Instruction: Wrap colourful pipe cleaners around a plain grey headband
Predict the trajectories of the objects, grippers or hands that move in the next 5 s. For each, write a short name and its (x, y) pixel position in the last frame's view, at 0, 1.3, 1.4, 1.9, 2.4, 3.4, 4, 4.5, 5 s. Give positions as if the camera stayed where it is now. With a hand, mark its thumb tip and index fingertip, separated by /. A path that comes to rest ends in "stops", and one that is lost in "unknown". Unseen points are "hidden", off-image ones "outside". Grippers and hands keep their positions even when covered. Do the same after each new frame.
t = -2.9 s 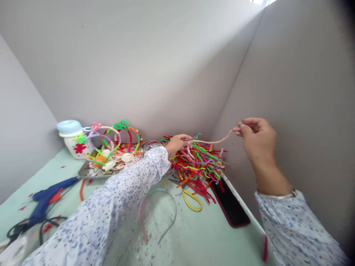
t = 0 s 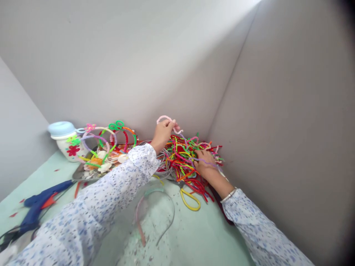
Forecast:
light pink pipe cleaner: (166, 118) (171, 190) (168, 186) (165, 177) (168, 175) (166, 176) (165, 177) (179, 188) (182, 185)
left hand: (175, 121)/(177, 126) (164, 195)/(173, 208) (161, 193)/(171, 203) (148, 179)/(149, 186) (148, 182)/(149, 188) (141, 178)/(140, 186) (149, 183)/(149, 187) (160, 195)/(162, 198) (158, 191)/(160, 200)
right hand: (195, 160)/(194, 152) (179, 171)/(176, 170) (183, 168)/(180, 167) (182, 169)/(181, 171) (185, 168)/(185, 169) (190, 168)/(188, 172) (172, 185)/(173, 183) (163, 199)/(162, 197) (165, 192)/(161, 195)

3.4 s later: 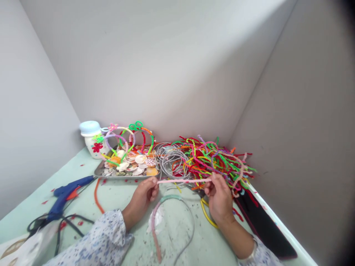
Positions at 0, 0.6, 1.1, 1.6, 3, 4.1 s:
light pink pipe cleaner: (185, 181) (184, 182) (201, 198) (204, 195) (197, 178) (192, 187)
left hand: (158, 180)/(156, 189) (166, 187)/(166, 192) (178, 203)/(179, 206) (176, 198)/(178, 209) (174, 213)/(176, 213) (178, 206)/(180, 212)
right hand: (213, 175)/(211, 180) (192, 192)/(192, 190) (181, 208)/(181, 205) (184, 200)/(179, 203) (186, 195)/(185, 203) (194, 184)/(192, 192)

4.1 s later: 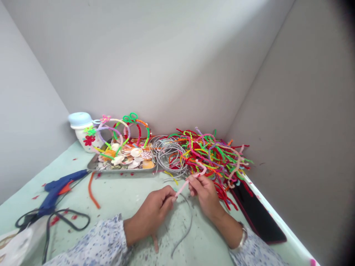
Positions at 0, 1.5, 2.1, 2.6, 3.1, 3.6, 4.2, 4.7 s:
light pink pipe cleaner: (189, 180) (184, 201) (177, 207) (174, 208) (169, 204) (168, 202) (172, 207) (173, 207)
left hand: (175, 198)/(176, 204) (177, 198)/(175, 193) (174, 192)/(175, 201) (180, 195)/(180, 196) (182, 196)/(178, 203) (180, 195)/(176, 201) (182, 200)/(178, 206) (182, 203)/(178, 208)
right hand: (191, 176)/(189, 184) (190, 176)/(190, 184) (178, 187)/(182, 196) (177, 187)/(178, 191) (187, 176)/(186, 181) (197, 170)/(193, 172) (196, 171)/(198, 175) (201, 169)/(197, 179)

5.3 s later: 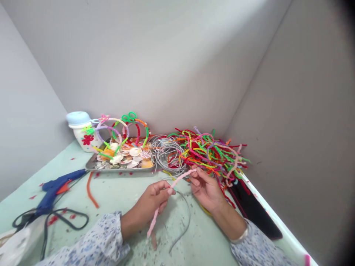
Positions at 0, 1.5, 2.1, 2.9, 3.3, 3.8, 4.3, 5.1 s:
light pink pipe cleaner: (166, 194) (170, 200) (169, 198) (171, 191) (187, 183) (192, 178) (181, 161) (198, 155)
left hand: (174, 189)/(172, 195) (178, 195)/(174, 200) (178, 193)/(174, 199) (176, 191)/(176, 192) (180, 200)/(179, 202) (179, 195)/(179, 200) (176, 188)/(177, 194) (176, 189)/(175, 199)
right hand: (197, 170)/(194, 168) (196, 167)/(193, 170) (193, 172)/(188, 170) (195, 171)/(192, 169) (208, 160)/(206, 160) (214, 155)/(212, 156) (194, 170)/(188, 165) (179, 185)/(176, 184)

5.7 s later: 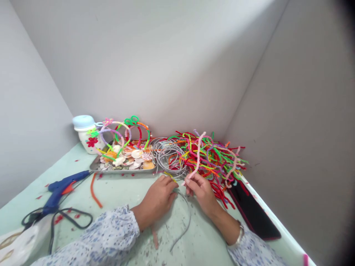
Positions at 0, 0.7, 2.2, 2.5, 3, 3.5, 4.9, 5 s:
light pink pipe cleaner: (199, 155) (196, 158) (189, 162) (191, 161) (191, 162) (192, 162) (195, 164) (198, 164)
left hand: (176, 193)/(181, 189) (177, 190)/(182, 187) (178, 194)/(179, 198) (177, 193)/(177, 196) (178, 193)/(175, 198) (178, 194)/(175, 198) (175, 197)/(180, 196) (175, 196)/(180, 196)
right hand: (187, 179)/(186, 183) (186, 180)/(186, 184) (180, 187)/(180, 190) (180, 191)/(179, 188) (179, 194)/(176, 188) (181, 197)/(175, 189) (181, 194)/(176, 186) (180, 194)/(177, 186)

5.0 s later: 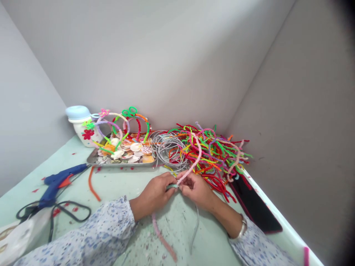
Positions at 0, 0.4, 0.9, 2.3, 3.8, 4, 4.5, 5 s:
light pink pipe cleaner: (199, 157) (202, 159) (204, 158) (205, 161) (204, 160) (203, 160) stops
left hand: (175, 189)/(180, 189) (176, 190)/(179, 188) (177, 189)/(179, 185) (178, 190)/(178, 189) (182, 191)/(179, 192) (182, 192)/(180, 193) (183, 195)/(182, 193) (184, 197)/(179, 193)
right hand: (181, 187)/(177, 180) (180, 181)/(179, 182) (180, 178)/(180, 182) (180, 187)/(181, 185) (182, 189)/(181, 190) (181, 183)/(183, 189) (180, 184)/(185, 191) (181, 184)/(185, 191)

